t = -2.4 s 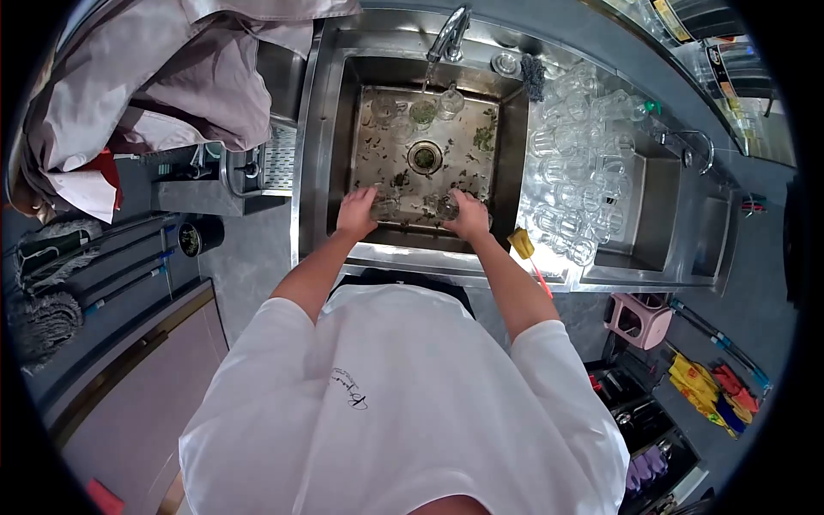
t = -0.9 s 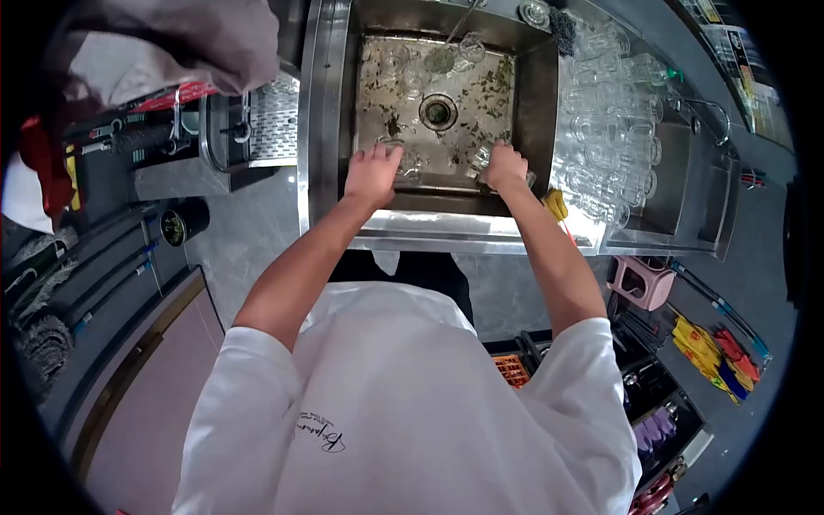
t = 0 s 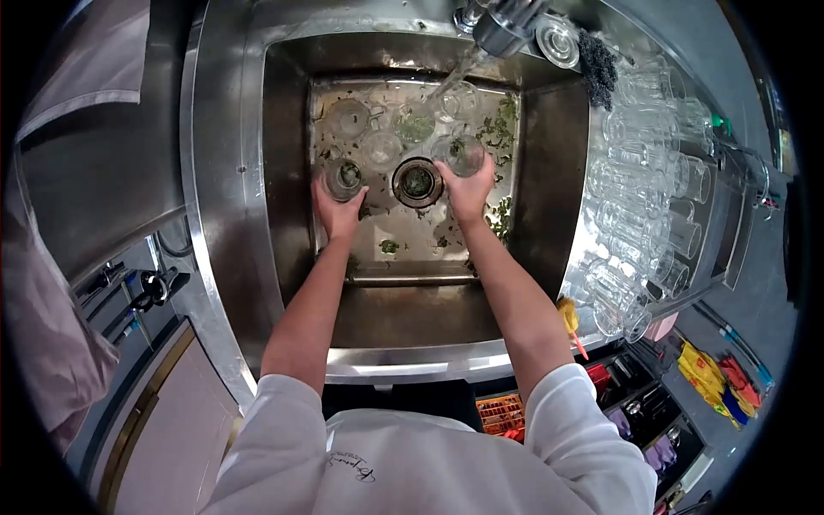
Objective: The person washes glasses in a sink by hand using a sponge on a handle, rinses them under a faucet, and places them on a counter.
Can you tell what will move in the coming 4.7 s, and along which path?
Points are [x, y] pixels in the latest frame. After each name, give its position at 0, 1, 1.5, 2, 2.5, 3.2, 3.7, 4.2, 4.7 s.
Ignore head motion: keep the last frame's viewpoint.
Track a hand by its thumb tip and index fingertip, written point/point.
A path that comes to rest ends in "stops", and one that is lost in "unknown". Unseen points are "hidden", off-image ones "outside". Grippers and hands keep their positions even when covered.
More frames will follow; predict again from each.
glass mug with tea leaves: hidden hidden hidden hidden hidden [395, 332] [375, 277] [364, 256] [368, 245]
glass mug with tea leaves: hidden hidden hidden hidden hidden [560, 302] [473, 283] [497, 296] [437, 254]

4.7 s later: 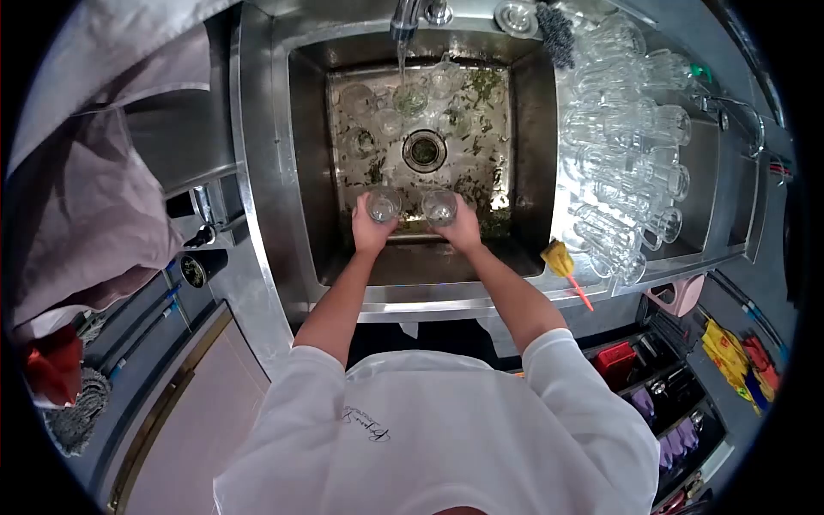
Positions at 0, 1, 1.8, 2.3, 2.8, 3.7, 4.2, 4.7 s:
glass mug with tea leaves: [382, 206] [390, 186] stops
glass mug with tea leaves: hidden hidden hidden hidden [479, 315] [344, 261] [346, 257] [338, 262]
glass mug with tea leaves: hidden hidden hidden hidden [713, 72] [495, 261] [508, 260] [506, 262]
left hand: [396, 218]/[369, 193] [418, 259]/[415, 240] unknown
right hand: [431, 226]/[448, 194] [467, 243]/[487, 218] unknown

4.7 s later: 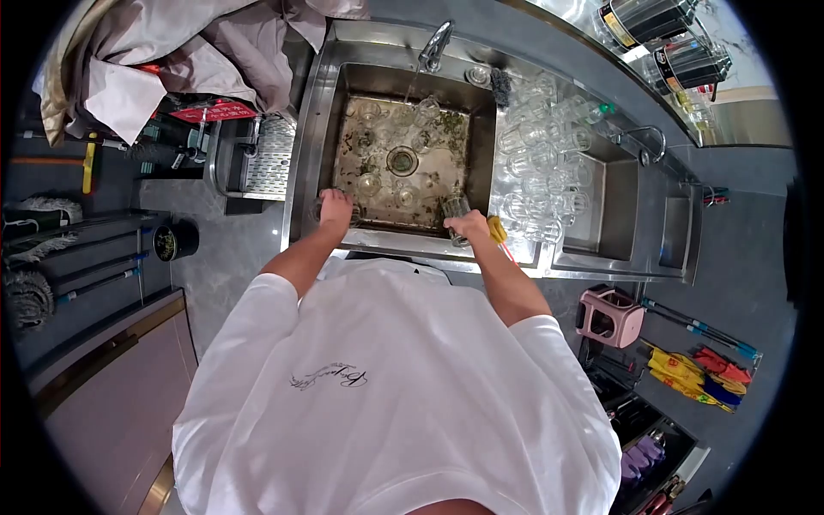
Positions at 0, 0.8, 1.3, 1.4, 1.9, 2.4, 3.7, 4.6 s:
glass mug with tea leaves: [333, 207] [361, 175] [383, 195] [383, 200] [383, 216] stops
glass mug with tea leaves: [456, 216] [464, 204] [452, 191] [448, 187] [434, 174] [432, 175] hidden hidden
bunch of clear glass mugs: hidden hidden hidden hidden hidden [518, 135] [508, 129] [503, 92]
bunch of clear glass mugs: hidden hidden hidden hidden hidden [535, 159] [526, 153] [544, 125]
left hand: [341, 207]/[340, 196] [360, 193]/[347, 161] [386, 210]/[378, 185] [384, 214]/[379, 188] [371, 226]/[383, 205] [371, 223]/[383, 205] [522, 131]/[527, 125] [514, 95]/[509, 91]
right hand: [447, 223]/[469, 220] [450, 212]/[472, 206] [440, 201]/[459, 192] [437, 194]/[456, 184] [422, 182]/[444, 169] [425, 185]/[447, 171] [544, 155]/[548, 145] [564, 132]/[564, 132]

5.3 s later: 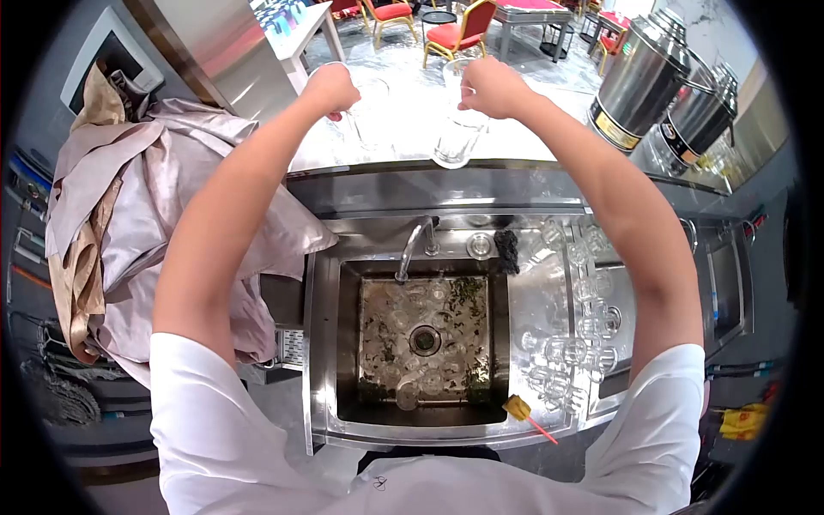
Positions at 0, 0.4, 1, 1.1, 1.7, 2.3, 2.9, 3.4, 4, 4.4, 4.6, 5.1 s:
bunch of clear glass mugs: [348, 109] [330, 119] [306, 129] [306, 129] [302, 129] stops
bunch of clear glass mugs: [460, 118] [394, 111] [346, 120] [348, 121] [340, 114] [332, 107] stops
bunch of clear glass mugs: hidden hidden hidden hidden hidden [563, 247] [550, 270] [565, 324] [557, 321] [537, 282] [504, 218] [408, 103]
bunch of clear glass mugs: hidden hidden hidden hidden hidden [605, 269] [594, 264] [588, 265] [582, 265] [598, 244] [588, 199] [457, 100]
left hand: [364, 95]/[343, 105] [324, 105]/[320, 107] [300, 115]/[297, 109] [298, 113]/[298, 106] [306, 48]/[322, 29] [560, 243]/[558, 232] [552, 283]/[546, 282] [576, 336]/[566, 332] [558, 322]/[556, 324] [538, 284]/[530, 284] [500, 207]/[495, 204] [407, 76]/[395, 78]
right hand: [465, 106]/[475, 100] [382, 96]/[390, 88] [334, 111]/[342, 99] [334, 112]/[342, 100] [367, 85]/[372, 60] [628, 291]/[628, 266] [596, 267]/[589, 253] [591, 268]/[589, 262] [585, 267]/[585, 264] [613, 248]/[608, 237] [611, 196]/[605, 185] [459, 88]/[463, 86]

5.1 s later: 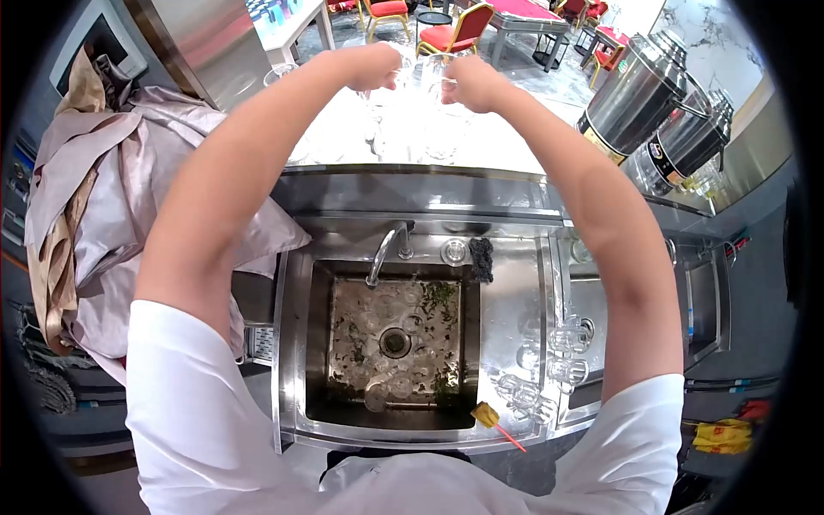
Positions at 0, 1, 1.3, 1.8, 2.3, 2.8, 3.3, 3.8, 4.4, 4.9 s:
bunch of clear glass mugs: [390, 106] [363, 114] [359, 112] [372, 111] [385, 110] stops
bunch of clear glass mugs: [442, 106] [414, 111] [410, 106] [421, 109] [433, 112] stops
pair of clear glass mugs: [525, 397] [525, 397] [525, 397] [525, 397] [525, 397] [525, 397] [528, 399] [524, 396] [537, 192] [499, 125]
left hand: [393, 77]/[380, 78] [363, 95]/[362, 90] [358, 93]/[362, 78] [393, 154]/[403, 130] [426, 450]/[433, 441] [498, 399]/[500, 387] [520, 419]/[518, 412] [521, 418]/[515, 421] [545, 213]/[528, 229] [493, 128]/[490, 143]
right hand: [445, 94]/[449, 92] [406, 96]/[410, 87] [412, 86]/[415, 72] [492, 200]/[500, 181] [477, 488]/[485, 481] [558, 399]/[571, 392] [558, 393]/[563, 387] [573, 409]/[579, 402] [548, 383]/[551, 377] [558, 395]/[566, 392]

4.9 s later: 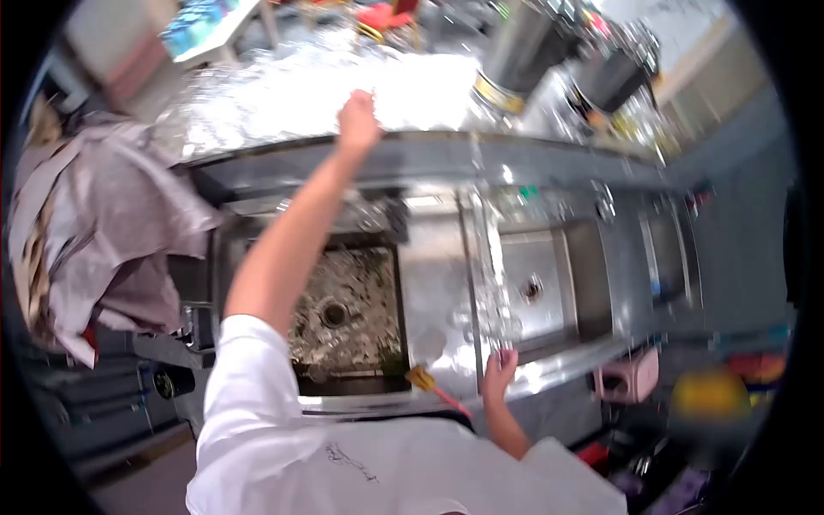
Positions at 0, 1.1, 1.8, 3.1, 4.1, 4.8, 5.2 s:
pair of clear glass mugs: [502, 315] [501, 251] [413, 85] [421, 86] hidden hidden hidden
clear glass mug: [407, 305] [407, 305] [407, 305] [474, 88] [463, 85] hidden hidden
yellow sponge brush with orange handle: [433, 386] [433, 386] [433, 386] [433, 386] [433, 386] [431, 381] [456, 387]
left hand: [368, 91]/[370, 107] [377, 92]/[365, 111] [373, 95]/[362, 97] [374, 385]/[375, 382] [358, 394]/[360, 398] [294, 362]/[288, 351] [304, 365]/[290, 337]
right hand: [490, 355]/[499, 351] [520, 267]/[508, 287] [426, 88]/[423, 111] [468, 94]/[493, 61] [418, 357]/[421, 344] [414, 375]/[417, 369] [454, 401]/[459, 389]

